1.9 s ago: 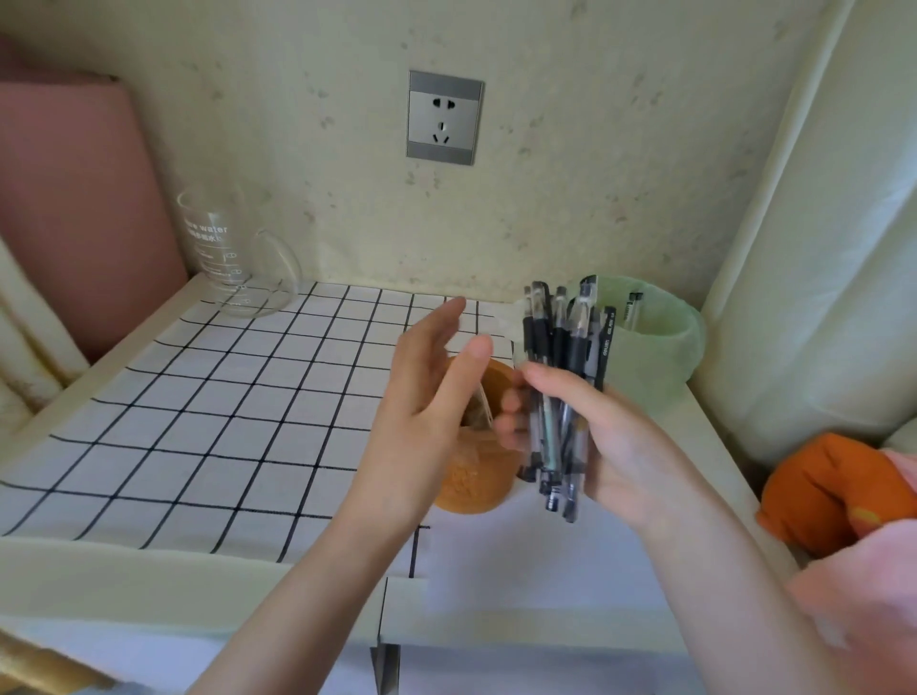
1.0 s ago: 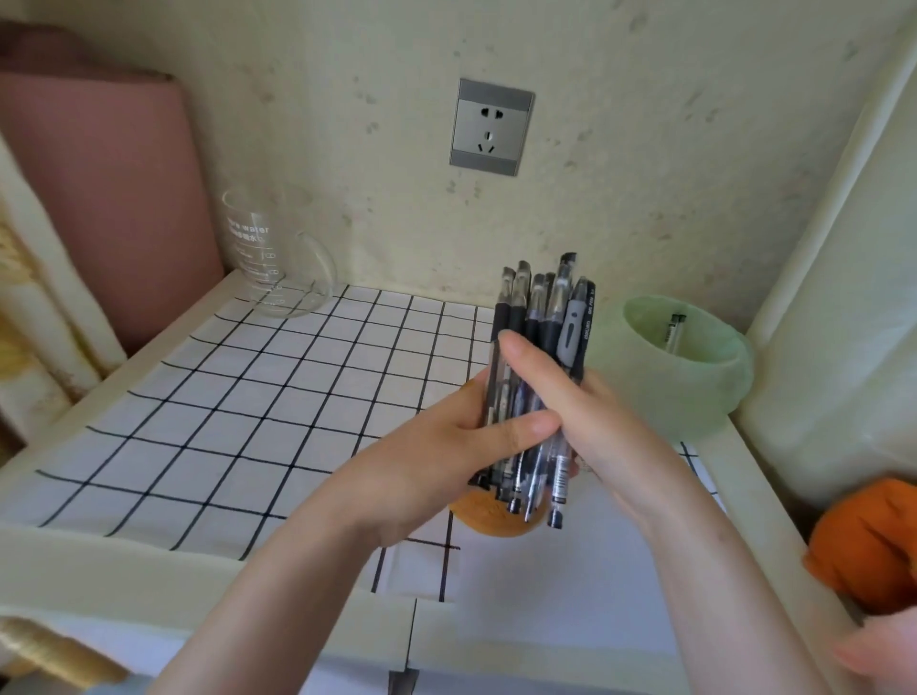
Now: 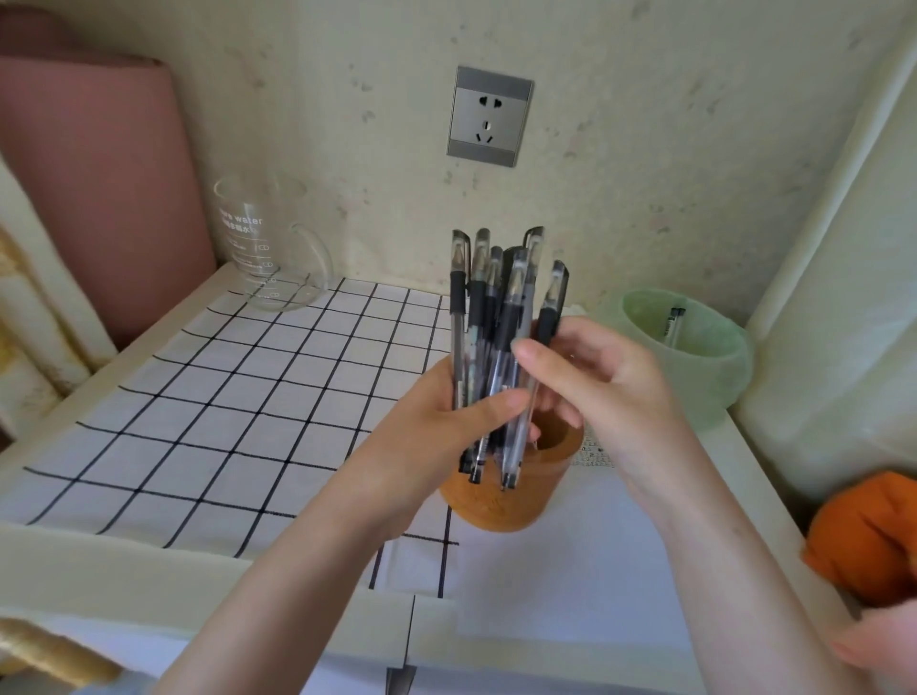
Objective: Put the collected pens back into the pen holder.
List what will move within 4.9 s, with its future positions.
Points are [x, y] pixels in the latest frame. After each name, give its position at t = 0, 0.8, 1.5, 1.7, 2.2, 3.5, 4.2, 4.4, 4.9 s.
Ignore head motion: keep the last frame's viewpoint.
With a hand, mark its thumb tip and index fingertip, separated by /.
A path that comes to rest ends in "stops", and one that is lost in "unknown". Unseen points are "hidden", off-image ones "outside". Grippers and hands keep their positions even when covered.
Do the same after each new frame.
bunch of black gel pens: [494, 358] [448, 338] [443, 341] [451, 342] [474, 350] [416, 330] [462, 336] [442, 327] [435, 331]
black gel pen: hidden hidden hidden hidden hidden [446, 321] [506, 352] [538, 332] [553, 324]
left hand: [528, 390]/[544, 381] [482, 359]/[494, 354] [485, 363]/[490, 351] [496, 370]/[501, 353] [500, 377]/[515, 376] [448, 360]/[452, 339] [496, 377]/[511, 359] [481, 362]/[490, 347] [466, 356]/[468, 344]
right hand: [518, 345]/[516, 352] [548, 305]/[545, 309] [536, 310]/[518, 320] [501, 311]/[498, 311] [506, 328]/[493, 343] [492, 338]/[509, 313] [514, 315]/[519, 303] [549, 302]/[556, 297] [569, 301]/[580, 299]

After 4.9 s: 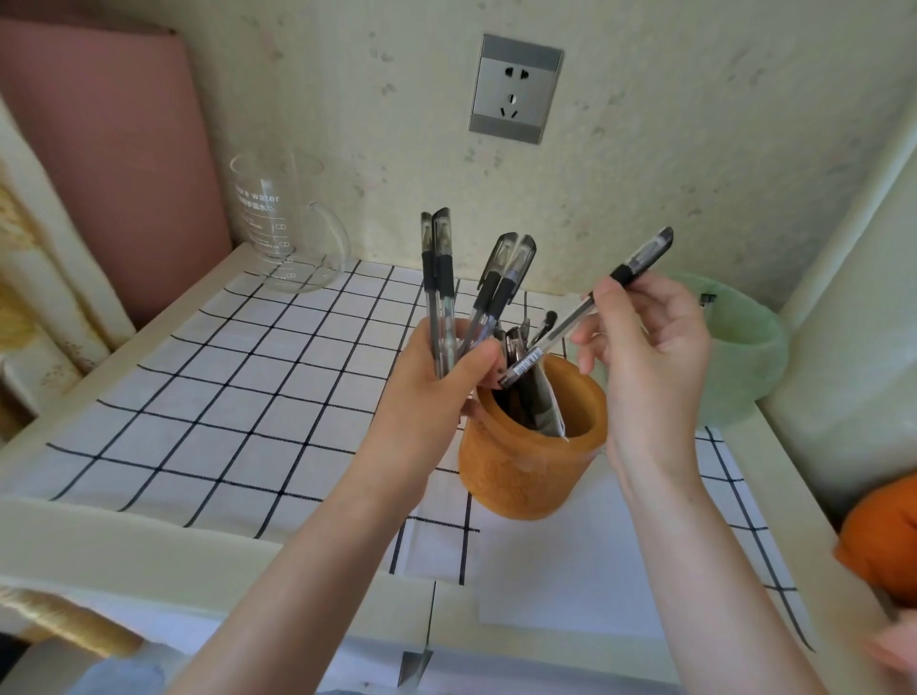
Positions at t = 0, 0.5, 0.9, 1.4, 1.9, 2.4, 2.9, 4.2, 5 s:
bunch of black gel pens: [461, 312] [470, 315] [484, 313] [489, 314] [497, 317] [474, 303] [482, 301] [537, 324] [526, 373]
black gel pen: [586, 307] [547, 366] hidden hidden hidden hidden hidden hidden hidden
black gel pen: [489, 320] [504, 320] [526, 319] [637, 314] [546, 349] hidden hidden hidden hidden
black gel pen: [479, 308] [491, 311] [512, 310] [526, 327] [537, 334] [581, 318] [526, 349] hidden hidden
left hand: [494, 339]/[495, 326] [502, 334]/[512, 348] [522, 343]/[524, 334] [525, 345]/[525, 351] [526, 339]/[532, 370] [485, 329]/[506, 350] [488, 313]/[522, 344] [529, 349]/[557, 377] [494, 336]/[498, 337]
right hand: [604, 282]/[616, 280] [563, 302]/[559, 299] [574, 288]/[554, 310] [673, 279]/[670, 296] [615, 284]/[591, 311] [608, 280]/[593, 289] [542, 309]/[544, 296] [564, 290]/[549, 325] [554, 309]/[556, 306]

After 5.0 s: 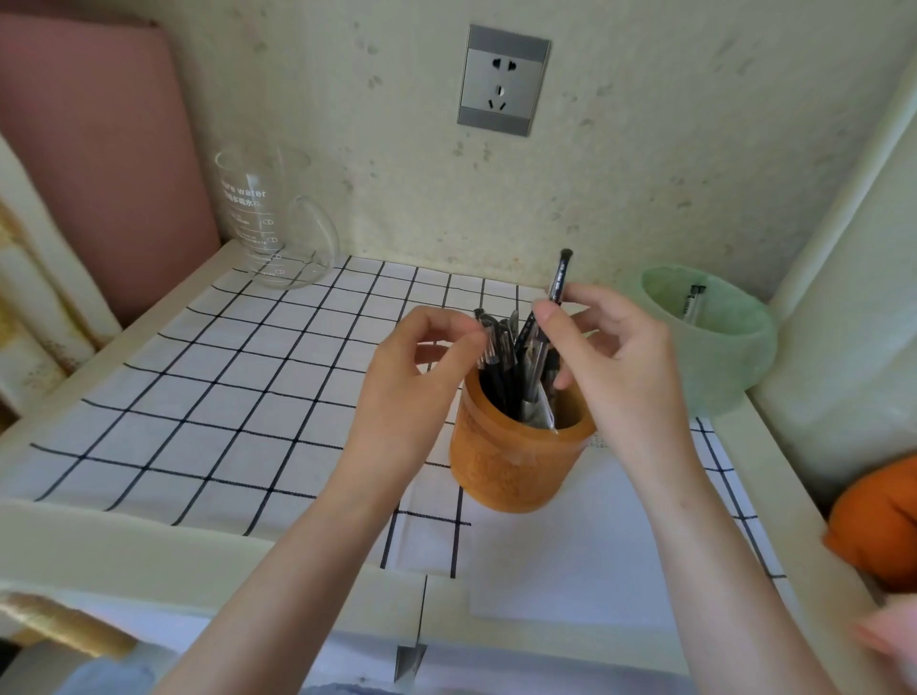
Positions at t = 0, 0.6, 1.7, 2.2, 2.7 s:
bunch of black gel pens: [516, 365] [516, 365] [515, 362] [564, 277] [556, 285]
orange pen holder: [520, 441] [520, 441] [525, 439] [551, 347] [548, 347]
left hand: [482, 329]/[485, 329] [497, 344]/[496, 293] [496, 385]/[499, 347] [510, 450]/[506, 391] [504, 530]/[508, 423]
right hand: [541, 300]/[543, 297] [524, 326]/[506, 294] [519, 484]/[538, 365] [513, 353]/[579, 292] [520, 350]/[581, 295]

